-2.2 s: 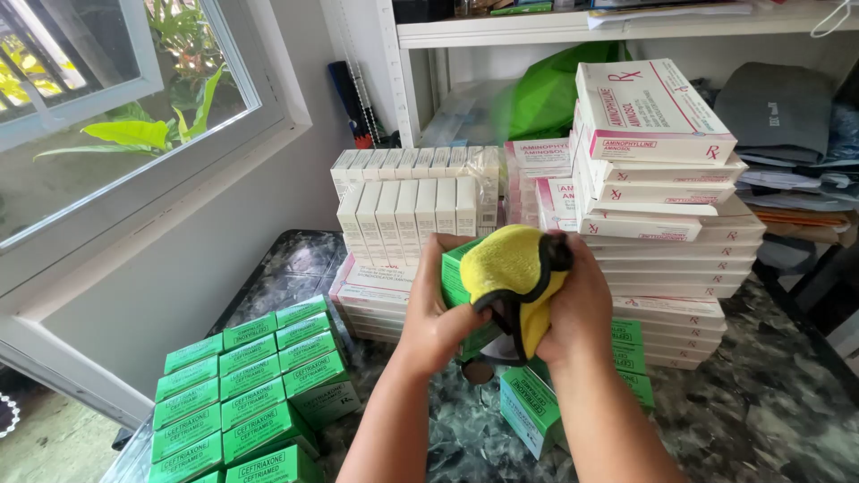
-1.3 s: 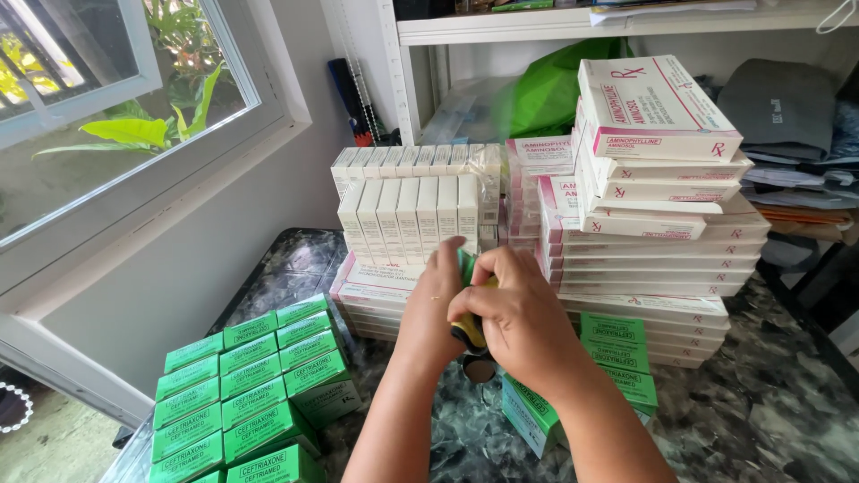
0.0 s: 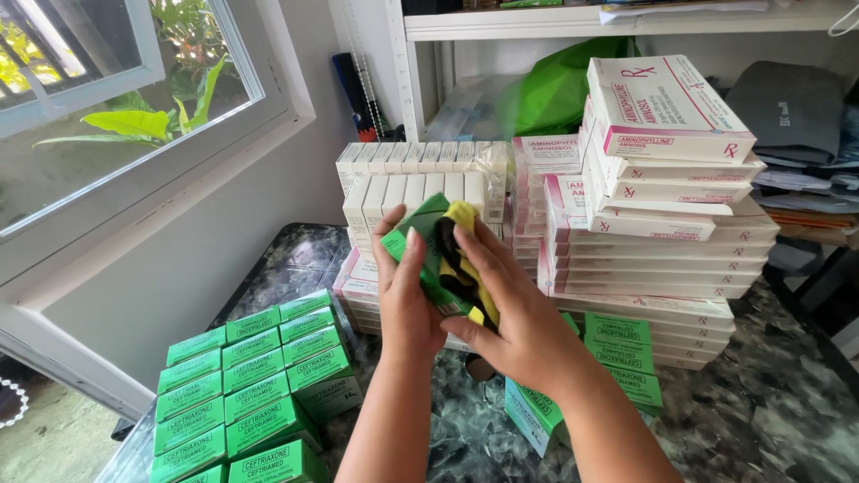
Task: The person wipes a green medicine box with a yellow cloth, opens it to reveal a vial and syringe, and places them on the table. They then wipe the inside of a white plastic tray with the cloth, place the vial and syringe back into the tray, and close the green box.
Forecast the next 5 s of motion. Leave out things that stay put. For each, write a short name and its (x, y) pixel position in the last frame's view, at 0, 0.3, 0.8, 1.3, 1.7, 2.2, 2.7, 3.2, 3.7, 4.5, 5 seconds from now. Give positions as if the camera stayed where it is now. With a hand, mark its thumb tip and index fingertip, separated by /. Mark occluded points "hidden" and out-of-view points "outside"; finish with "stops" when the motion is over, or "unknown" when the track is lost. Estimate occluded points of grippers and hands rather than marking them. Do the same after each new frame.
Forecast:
green medicine box: (424, 252) (429, 246) (413, 256) (413, 252) (461, 258) (493, 298) (490, 301) (484, 295) (471, 281) (467, 278) (476, 278)
yellow and gray cloth: (466, 262) (484, 264) (471, 281) (476, 290) (500, 252) (503, 259) (514, 269) (524, 272) (522, 286) (502, 291) (521, 306)
left hand: (412, 235)/(402, 207) (430, 258)/(399, 227) (416, 266)/(385, 246) (408, 256)/(383, 234) (463, 245)/(471, 227) (539, 334)/(470, 209) (497, 331)/(479, 233) (489, 329)/(479, 268) (473, 303)/(483, 258) (467, 301)/(478, 255) (483, 302)/(472, 257)
right hand: (443, 317)/(459, 225) (445, 305)/(488, 219) (445, 302)/(485, 247) (443, 302)/(482, 249) (484, 299)/(493, 216) (518, 262)/(507, 232) (516, 258)/(523, 228) (518, 259)/(545, 216) (498, 296)/(495, 265) (492, 303)/(504, 288) (517, 277)/(519, 265)

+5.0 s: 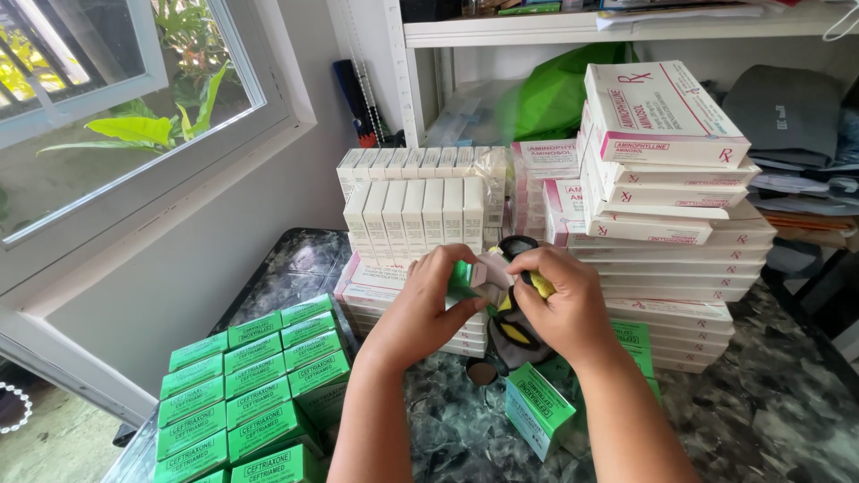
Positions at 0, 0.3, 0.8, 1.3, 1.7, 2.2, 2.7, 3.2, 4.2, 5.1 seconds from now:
green medicine box: (475, 282) (473, 285) (464, 293) (464, 286) (462, 280) (457, 279) (459, 283) (455, 285) (433, 282) (416, 266)
yellow and gray cloth: (519, 309) (512, 321) (503, 342) (497, 346) (494, 347) (492, 342) (494, 343) (489, 343) (500, 349) (503, 342)
left hand: (482, 305)/(471, 261) (474, 318)/(470, 277) (443, 309)/(452, 266) (471, 317)/(460, 259) (472, 309)/(460, 252) (468, 309)/(454, 262) (466, 322)/(465, 249) (463, 311)/(480, 259) (457, 319)/(478, 261) (439, 302)/(437, 235)
right hand: (516, 281)/(517, 268) (514, 282)/(503, 272) (500, 280)/(498, 262) (493, 284)/(474, 273) (491, 297)/(470, 277) (489, 300)/(485, 293) (494, 303)/(489, 303) (472, 307)/(478, 299) (501, 288)/(502, 294) (496, 285)/(506, 287)

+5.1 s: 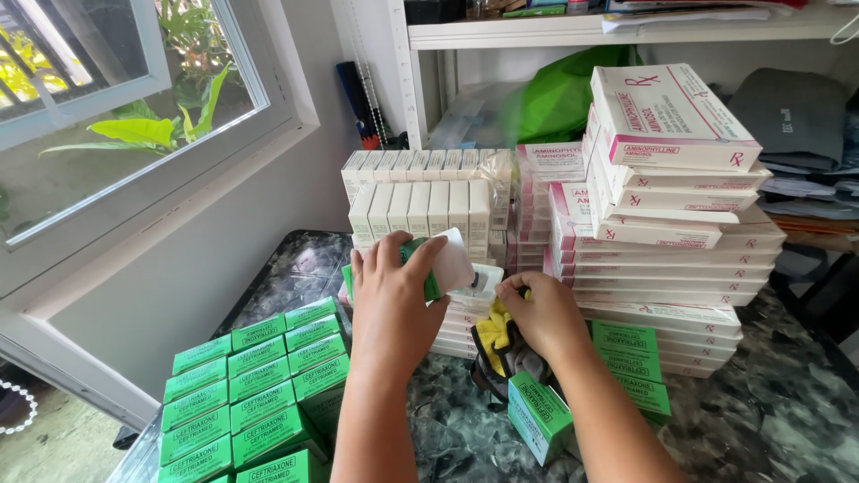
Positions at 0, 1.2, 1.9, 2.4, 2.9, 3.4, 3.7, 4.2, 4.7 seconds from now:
green medicine box: (419, 268) (494, 311) (496, 247) (500, 254) (535, 223) (513, 255) (524, 278) (520, 284) (500, 274)
yellow and gray cloth: (505, 345) (552, 243) (555, 291) (564, 257) (598, 261) (549, 308) (541, 344) (558, 230) (566, 269)
white plastic tray with vial: (478, 282) (451, 276) stops
folded paper leaflet: hidden hidden (438, 267) (409, 263) (386, 260) (390, 273) (393, 285) stops
left hand: (442, 304)/(440, 237) (490, 272)/(503, 248) (376, 250)/(449, 221) (430, 260)/(476, 249) (391, 264)/(380, 249) (425, 269)/(407, 240) (522, 314)/(512, 240) (519, 310)/(508, 262) (503, 300)/(483, 255)
right hand: (499, 287)/(508, 289) (559, 258)/(576, 214) (530, 262)/(562, 213) (511, 281)/(557, 207) (557, 250)/(622, 202) (590, 242)/(568, 210) (581, 244)/(547, 235) (563, 241)/(563, 224) (599, 251)/(600, 248)

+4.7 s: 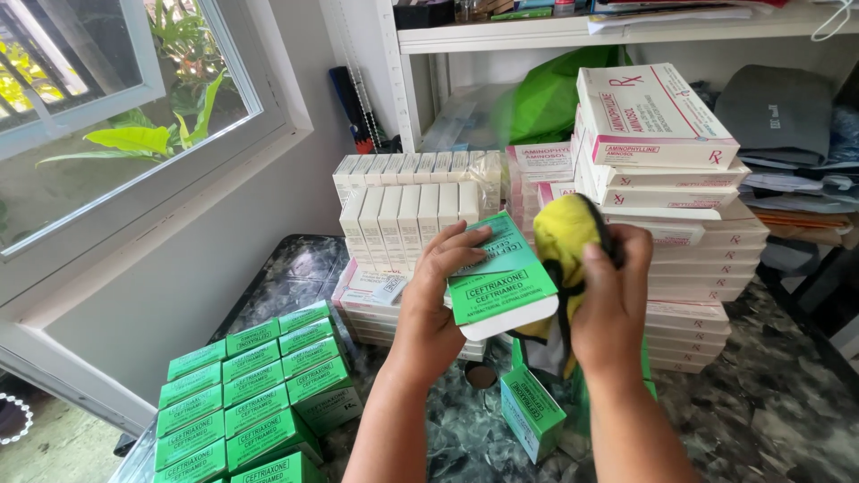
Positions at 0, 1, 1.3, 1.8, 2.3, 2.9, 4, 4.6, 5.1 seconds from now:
green medicine box: (497, 275) (525, 323) (548, 346) (446, 264) (445, 257) (480, 247) (492, 251) (457, 268) (481, 278)
yellow and gray cloth: (564, 268) (563, 276) (546, 264) (547, 291) (676, 269) (517, 345) (528, 354) (508, 355) (522, 369)
left hand: (500, 300)/(480, 256) (497, 347)/(512, 290) (510, 383)/(538, 310) (429, 293)/(427, 237) (444, 289)/(431, 239) (435, 282)/(450, 250) (457, 289)/(484, 257) (433, 259)/(407, 243) (455, 263)/(461, 248)
right hand: (595, 250)/(596, 247) (624, 224)/(600, 241) (598, 242)/(577, 248) (614, 258)/(600, 229) (829, 250)/(741, 157) (518, 308)/(509, 269) (544, 305)/(523, 284) (493, 303)/(472, 288) (510, 279)/(535, 278)

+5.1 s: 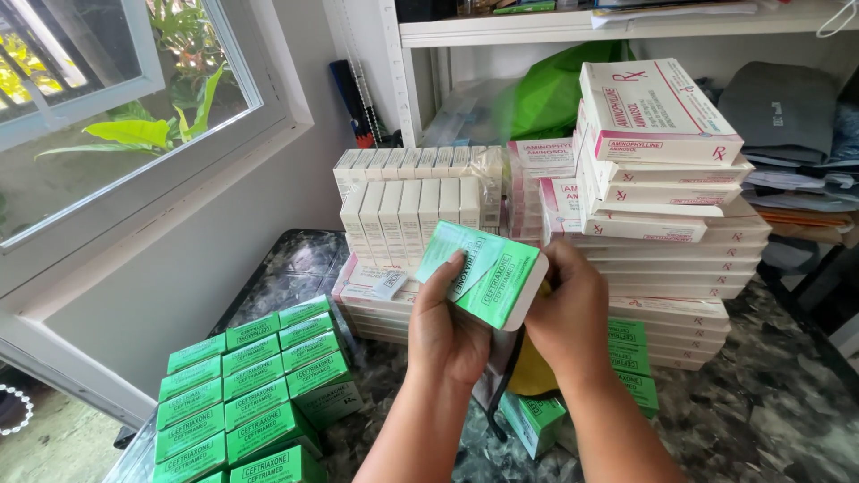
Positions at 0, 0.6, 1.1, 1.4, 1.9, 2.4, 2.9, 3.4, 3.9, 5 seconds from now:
green medicine box: (481, 274) (450, 261) (430, 255) (444, 253) (506, 264) (444, 248) (459, 249) (454, 253) (386, 250) (471, 259)
yellow and gray cloth: (521, 365) (509, 356) (461, 321) (485, 329) (523, 341) (472, 322) (472, 335) (463, 346) (452, 377) (440, 406)
left hand: (455, 258)/(460, 243) (434, 248)/(461, 237) (409, 250)/(386, 243) (425, 247)/(392, 235) (494, 264)/(441, 226) (418, 246)/(410, 242) (449, 253)/(403, 223) (425, 245)/(385, 222) (351, 247)/(358, 228) (485, 330)/(448, 211)
right hand: (510, 274)/(535, 274) (495, 290)/(487, 269) (481, 310)/(452, 263) (492, 283)/(501, 260) (540, 258)/(582, 243) (454, 348)/(454, 262) (487, 324)/(472, 288) (479, 328)/(462, 295) (488, 406)/(443, 390) (476, 288)/(486, 268)

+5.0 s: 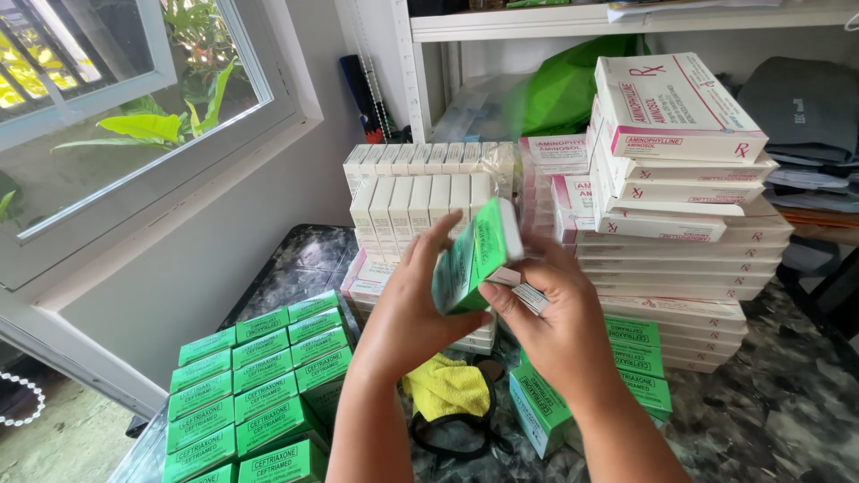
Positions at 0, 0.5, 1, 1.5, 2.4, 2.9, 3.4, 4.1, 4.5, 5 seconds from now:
green medicine box: (478, 256) (481, 299) (472, 278) (448, 284) (420, 315) (414, 322) (434, 322) (394, 327) (394, 331) (407, 341)
yellow and gray cloth: (450, 400) (450, 400) (450, 400) (450, 400) (450, 400) (450, 400) (450, 400) (421, 400) (446, 394) (432, 404)
left hand: (491, 327)/(455, 208) (485, 361)/(469, 240) (452, 320)/(453, 228) (433, 316)/(422, 268) (403, 335)/(417, 288) (389, 337)/(400, 299) (408, 315)/(416, 297) (359, 311)/(369, 304) (356, 311)/(366, 302) (401, 302)/(384, 280)
right hand: (482, 285)/(493, 265) (516, 282)/(492, 274) (523, 261)/(521, 252) (500, 269)/(507, 260) (457, 308)/(458, 293) (441, 348)/(433, 305) (460, 319)/(457, 295) (440, 412)/(433, 361) (475, 385)/(452, 369) (458, 400)/(436, 378)

